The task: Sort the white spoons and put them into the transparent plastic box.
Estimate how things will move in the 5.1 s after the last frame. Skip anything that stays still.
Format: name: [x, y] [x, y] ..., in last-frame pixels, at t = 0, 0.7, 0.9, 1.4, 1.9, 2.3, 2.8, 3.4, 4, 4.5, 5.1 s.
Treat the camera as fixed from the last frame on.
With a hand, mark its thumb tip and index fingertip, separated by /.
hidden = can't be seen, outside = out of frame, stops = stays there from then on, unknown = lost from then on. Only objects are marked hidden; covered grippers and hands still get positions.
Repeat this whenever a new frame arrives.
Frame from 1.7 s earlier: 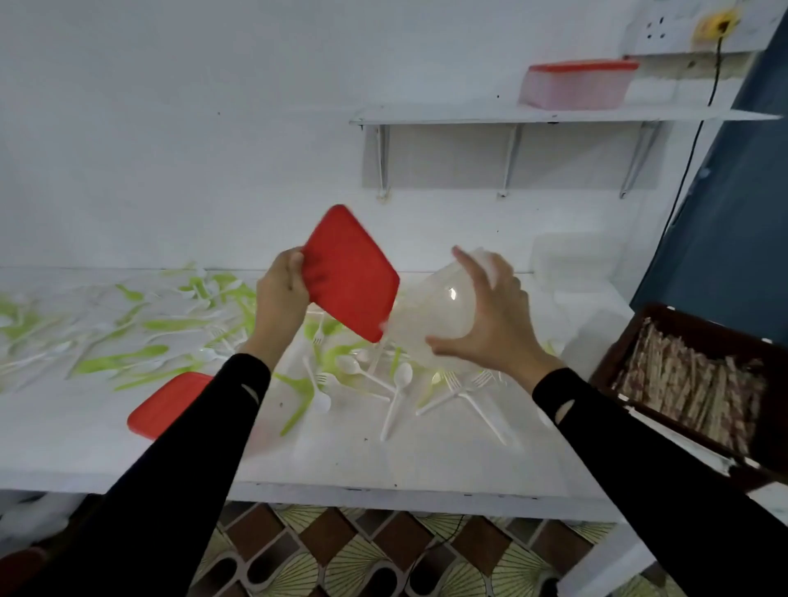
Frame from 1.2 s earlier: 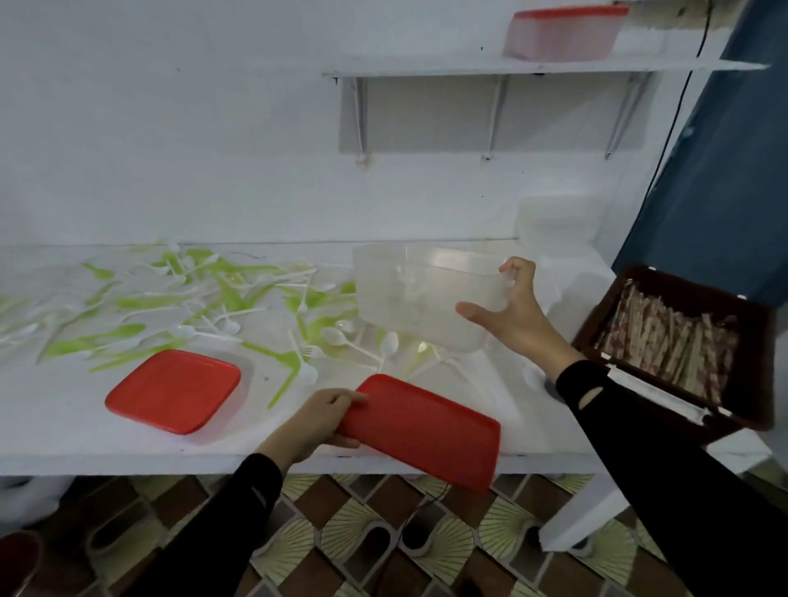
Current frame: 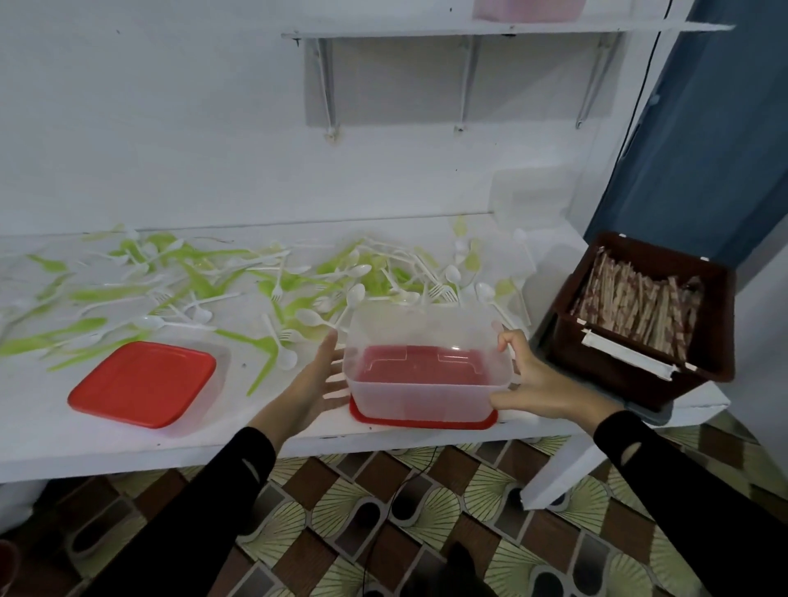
bunch of white spoons: hidden hidden hidden hidden hidden [443, 215] [453, 257] [444, 238] [493, 308] [428, 234] [431, 227]
handful of white spoons: hidden hidden hidden hidden [492, 241] [527, 237] [514, 224] [462, 241] [495, 183] [475, 198] [438, 225]
left hand: [338, 330]/[362, 352] [356, 260]/[363, 271] [420, 256]/[419, 258] [465, 266]/[459, 265] [466, 274]/[456, 271] [441, 207]/[447, 207] [469, 264]/[444, 261] [447, 222]/[444, 223] [498, 316]/[500, 308] [448, 215]/[452, 222] [422, 196]/[444, 214]
right hand: [492, 399]/[497, 358] [493, 260]/[490, 239] [507, 243]/[500, 242] [483, 276]/[482, 276] [497, 218]/[499, 219] [529, 228]/[531, 226] [505, 231]/[514, 226] [475, 234]/[452, 234] [490, 189]/[488, 165] [467, 200]/[461, 205] [434, 227]/[437, 226]

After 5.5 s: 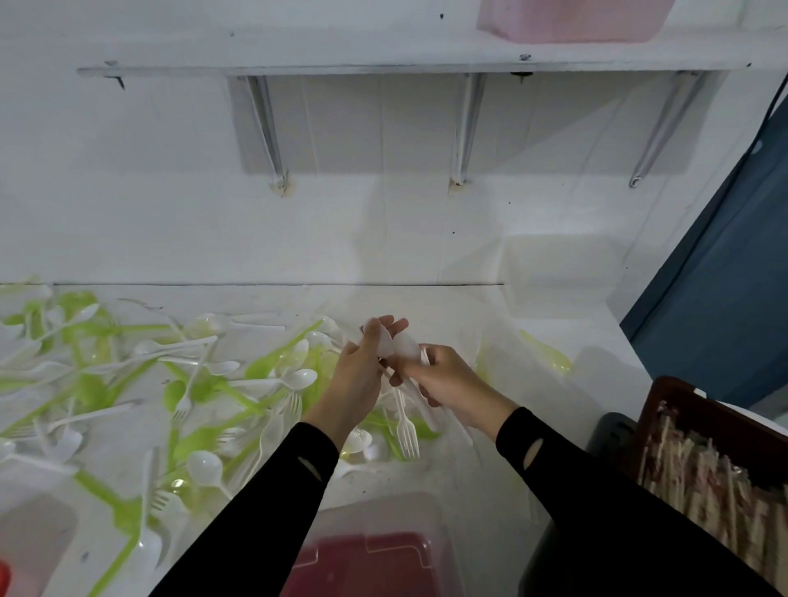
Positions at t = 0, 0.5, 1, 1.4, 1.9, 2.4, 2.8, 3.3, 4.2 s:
bunch of white spoons: [392, 354] [383, 359] [378, 374] [343, 367] [347, 421] [344, 416] [325, 368] [379, 386] [373, 333]
handful of white spoons: [433, 382] [417, 359] [408, 352] [421, 361] [419, 412] [429, 403] [439, 345] [470, 339] [450, 363]
left hand: [378, 318]/[397, 325] [386, 319]/[391, 342] [368, 318]/[365, 336] [345, 310]/[352, 321] [357, 439]/[356, 405] [348, 418]/[344, 401] [337, 374]/[333, 364] [397, 392]/[393, 381] [353, 300]/[353, 297]
right hand: [389, 352]/[391, 369] [386, 357]/[400, 367] [402, 361]/[402, 349] [401, 350]/[392, 350] [381, 435]/[368, 430] [397, 447]/[387, 435] [430, 306]/[433, 321] [454, 293]/[456, 302] [445, 303]/[437, 319]

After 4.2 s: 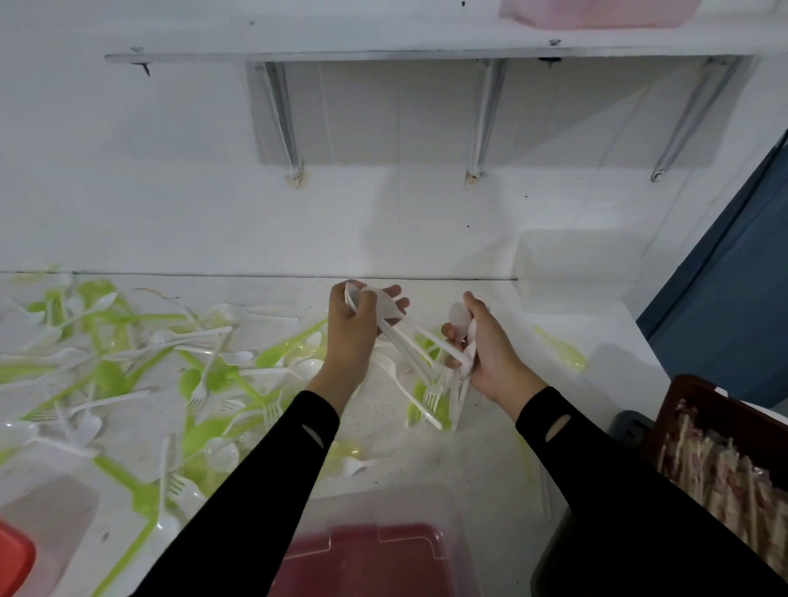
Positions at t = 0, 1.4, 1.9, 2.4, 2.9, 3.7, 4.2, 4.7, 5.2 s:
transparent plastic box: [367, 547] [367, 547] [367, 547] [367, 547] [367, 547] [367, 547] outside [377, 566] [421, 556]
bunch of white spoons: [388, 325] [408, 371] [409, 370] [397, 374] [395, 339] [301, 480] [345, 547] [351, 533] [375, 537]
handful of white spoons: [464, 357] [431, 347] [459, 368] hidden hidden hidden hidden hidden hidden
left hand: [368, 292]/[369, 288] [416, 312]/[414, 337] [407, 315]/[407, 324] [397, 309]/[391, 319] [393, 316]/[374, 310] [287, 442]/[305, 431] [302, 494]/[329, 489] [273, 451]/[306, 464] [215, 451]/[200, 446]
right hand: [460, 296]/[452, 313] [415, 342]/[411, 343] [438, 328]/[441, 322] [392, 359]/[378, 345] [408, 359]/[410, 334] [341, 519]/[320, 492] [372, 541]/[370, 532] [375, 542]/[382, 516] [261, 442]/[276, 449]

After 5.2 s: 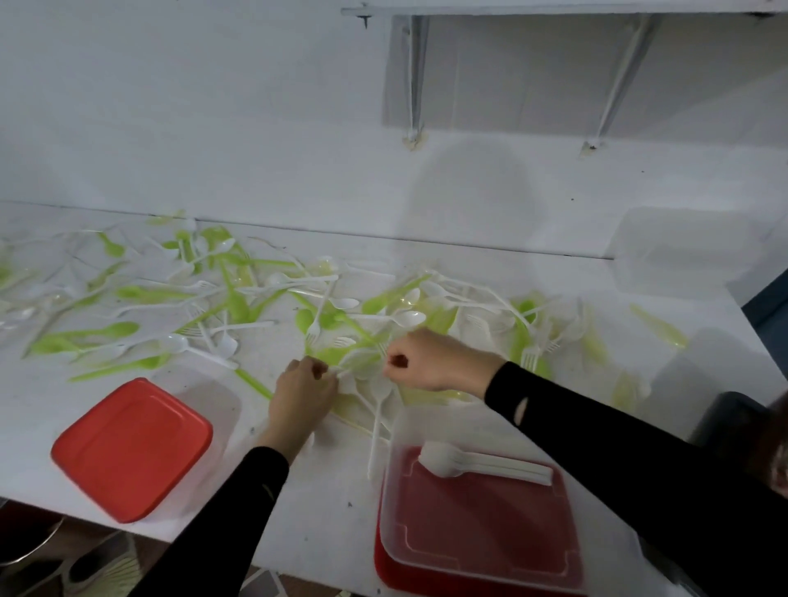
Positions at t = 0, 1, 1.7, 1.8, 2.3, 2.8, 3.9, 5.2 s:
bunch of white spoons: hidden [315, 420] [345, 300] [365, 286] [411, 313] [376, 261] [383, 236] [312, 247]
handful of white spoons: hidden hidden [479, 283] [491, 268] [441, 283] [447, 270] [460, 257] [407, 291]
left hand: [336, 377]/[322, 372] [314, 449]/[323, 425] [347, 306]/[349, 296] [367, 292]/[371, 283] [414, 328]/[410, 313] [384, 263]/[384, 260] [386, 222]/[383, 225] [319, 245]/[316, 239]
right hand: [390, 369]/[400, 377] [359, 381]/[373, 363] [473, 271]/[472, 261] [487, 272]/[485, 261] [441, 285]/[436, 279] [441, 275]/[448, 273] [464, 257]/[451, 255] [400, 300]/[406, 293]

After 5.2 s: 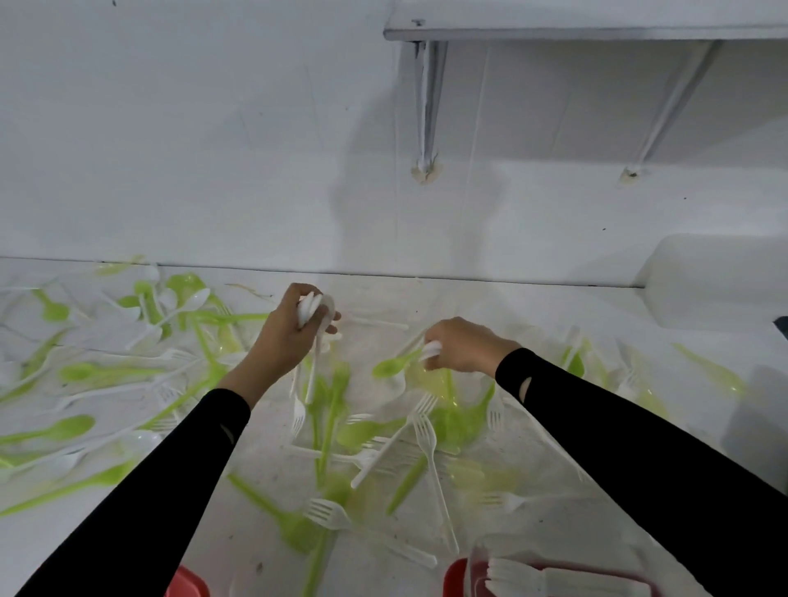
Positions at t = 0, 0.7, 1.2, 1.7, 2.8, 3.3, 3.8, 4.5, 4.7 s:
bunch of white spoons: [314, 311] [327, 310] [340, 290] [268, 307] [459, 319] [558, 344] [568, 370] [574, 386] [575, 389]
handful of white spoons: [430, 351] [389, 383] [413, 318] [364, 336] [559, 335] [631, 374] [634, 401] [655, 399] [654, 417]
left hand: [322, 307]/[318, 301] [328, 313]/[335, 307] [341, 290]/[341, 283] [277, 314]/[269, 305] [441, 255]/[445, 243] [556, 309]/[562, 297] [584, 319]/[573, 338] [555, 326]/[559, 330] [584, 330]/[573, 338]
right hand: [423, 363]/[428, 352] [388, 383]/[379, 381] [407, 322]/[405, 307] [368, 333]/[357, 314] [531, 308]/[517, 321] [602, 353]/[593, 355] [601, 373]/[589, 382] [628, 333]/[614, 355] [626, 357]/[629, 360]

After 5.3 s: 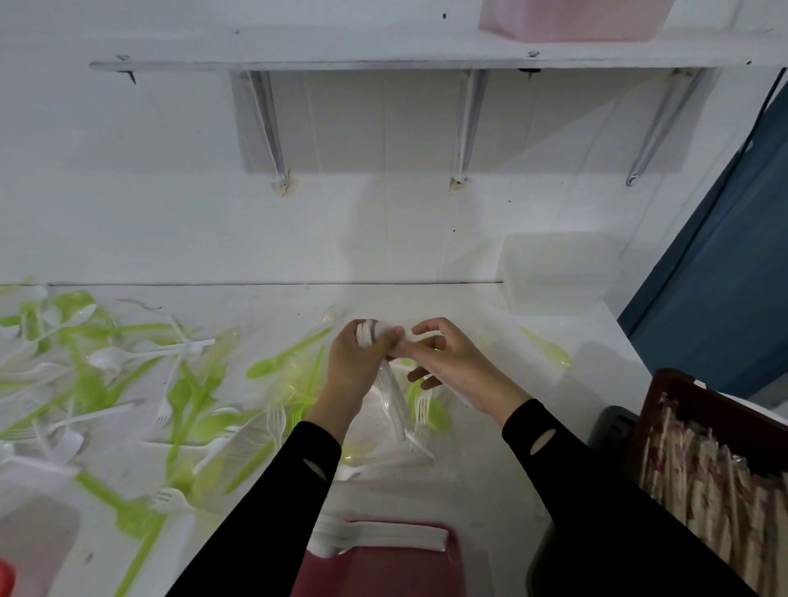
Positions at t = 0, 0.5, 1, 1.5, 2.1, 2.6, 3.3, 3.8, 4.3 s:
transparent plastic box: [388, 542] [388, 542] [388, 542] [388, 542] [388, 542] [388, 542] [372, 565] [367, 560] [375, 559]
bunch of white spoons: [383, 369] [385, 356] [369, 351] [384, 340] [366, 353] [352, 488] [333, 575] [342, 560] outside
left hand: [401, 328]/[386, 328] [384, 307]/[382, 317] [357, 298]/[346, 296] [387, 319]/[367, 297] [361, 363]/[347, 310] [281, 445]/[285, 412] [288, 481]/[287, 461] [288, 482]/[291, 460] [268, 466]/[280, 454]
right hand: [396, 344]/[410, 332] [396, 340]/[389, 335] [373, 387]/[366, 330] [391, 364]/[397, 338] [386, 371]/[377, 349] [386, 509]/[365, 477] [360, 584]/[363, 540] [381, 551]/[385, 540] [296, 532]/[346, 531]

